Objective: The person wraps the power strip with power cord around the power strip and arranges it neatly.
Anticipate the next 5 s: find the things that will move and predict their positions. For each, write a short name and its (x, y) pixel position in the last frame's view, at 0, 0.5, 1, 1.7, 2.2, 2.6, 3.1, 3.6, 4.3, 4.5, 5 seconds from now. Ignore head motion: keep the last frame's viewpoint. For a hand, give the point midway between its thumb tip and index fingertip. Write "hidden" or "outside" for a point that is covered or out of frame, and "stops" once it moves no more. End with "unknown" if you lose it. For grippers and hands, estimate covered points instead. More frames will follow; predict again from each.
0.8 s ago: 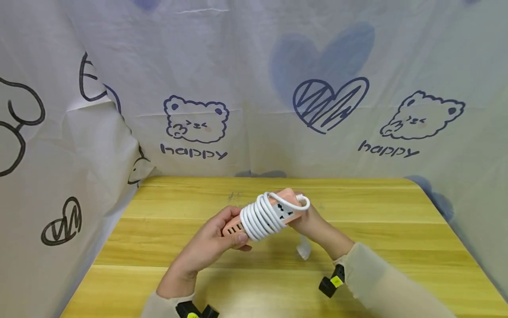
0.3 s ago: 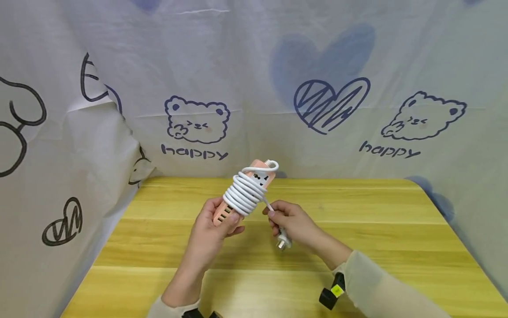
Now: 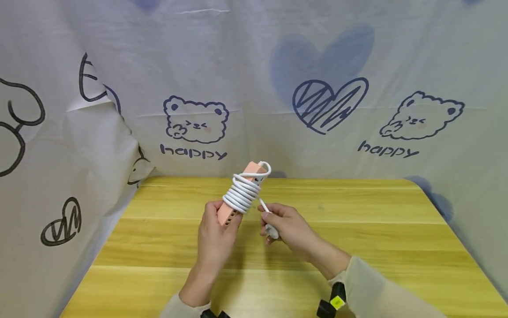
pink power strip with white cord: (242, 193) (257, 194) (261, 200) (280, 229) (284, 236) (282, 236) (282, 237) (280, 244) (270, 227) (271, 228) (281, 234)
left hand: (233, 207) (252, 214) (258, 222) (279, 250) (278, 256) (272, 245) (269, 243) (282, 248) (265, 239) (268, 243) (282, 255)
right hand: (257, 210) (263, 201) (269, 204) (286, 226) (295, 239) (294, 243) (290, 247) (287, 239) (286, 231) (281, 235) (287, 240)

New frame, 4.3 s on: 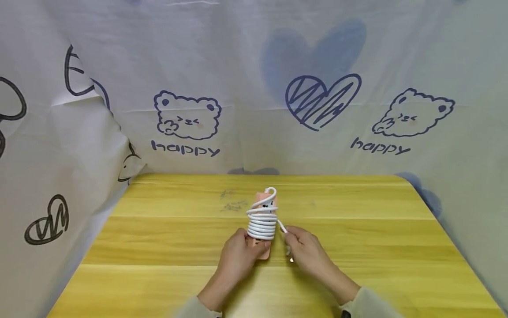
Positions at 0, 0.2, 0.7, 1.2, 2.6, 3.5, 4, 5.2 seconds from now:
pink power strip with white cord: (263, 224) (264, 225) (274, 231) (273, 235) (274, 237) (275, 239) (271, 234) (273, 244)
left hand: (258, 236) (261, 240) (275, 252) (272, 250) (264, 245) (268, 245) (263, 240) (265, 248)
right hand: (279, 228) (274, 232) (280, 237) (280, 230) (283, 238) (285, 247) (288, 256) (289, 251)

